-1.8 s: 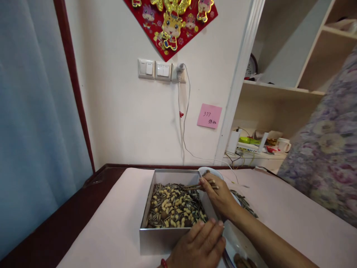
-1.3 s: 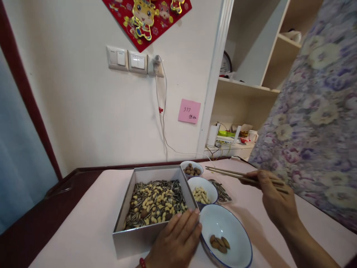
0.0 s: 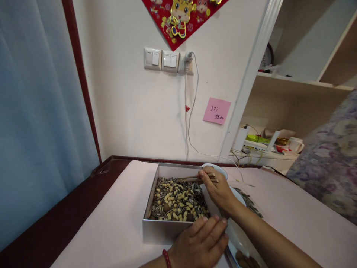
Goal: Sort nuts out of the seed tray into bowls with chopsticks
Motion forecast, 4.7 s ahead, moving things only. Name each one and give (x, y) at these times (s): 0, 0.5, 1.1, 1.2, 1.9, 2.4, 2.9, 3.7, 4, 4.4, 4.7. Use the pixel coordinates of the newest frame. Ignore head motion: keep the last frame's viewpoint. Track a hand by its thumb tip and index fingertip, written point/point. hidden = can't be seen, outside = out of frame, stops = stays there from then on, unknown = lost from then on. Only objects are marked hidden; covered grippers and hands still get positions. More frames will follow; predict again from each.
pair of wooden chopsticks: (196, 179) (295, 191) (233, 188) (218, 185) (198, 179) (284, 193) (298, 200) (206, 184) (227, 185) (308, 211) (291, 200)
right hand: (200, 171)/(200, 181) (337, 189)/(313, 190) (249, 184)/(237, 189) (229, 180)/(222, 187) (201, 170)/(201, 180) (315, 191)/(292, 192) (334, 201)/(307, 199) (210, 177)/(210, 187) (240, 180)/(232, 186) (339, 212)/(319, 212) (316, 202)/(295, 199)

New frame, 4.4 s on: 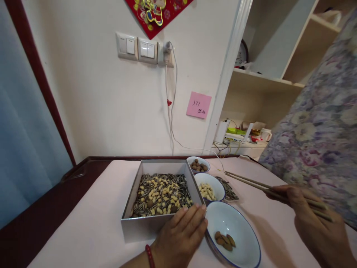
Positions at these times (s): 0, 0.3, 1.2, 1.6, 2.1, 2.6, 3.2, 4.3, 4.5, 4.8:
pair of wooden chopsticks: (269, 190) (256, 183) (184, 177) (197, 175) (264, 175) (202, 179) (189, 179) (212, 174) (192, 175) (179, 175)
right hand: (289, 187)/(276, 189) (273, 181)/(259, 181) (184, 172)/(188, 182) (203, 169)/(202, 178) (277, 168)/(268, 171) (210, 172)/(206, 180) (195, 170)/(193, 179) (224, 169)/(216, 174) (199, 169)/(195, 177) (181, 167)/(184, 177)

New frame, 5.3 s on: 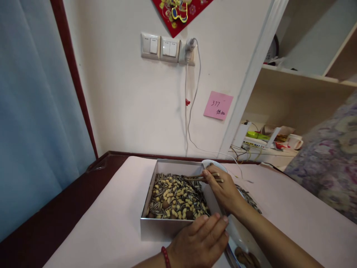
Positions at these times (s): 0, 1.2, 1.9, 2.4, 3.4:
pair of wooden chopsticks: (201, 178) (202, 177) (295, 191) (264, 186) (213, 179)
right hand: (204, 171)/(205, 180) (207, 169)/(207, 179) (316, 187)/(301, 187) (283, 183)/(266, 185) (217, 170)/(215, 179)

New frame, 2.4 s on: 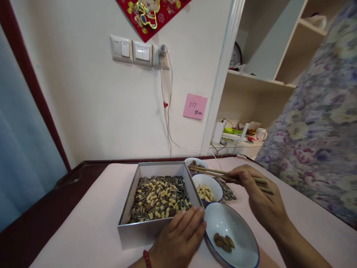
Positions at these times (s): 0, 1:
pair of wooden chopsticks: (228, 176) (190, 176)
right hand: (240, 171)/(230, 175) (193, 168)/(193, 176)

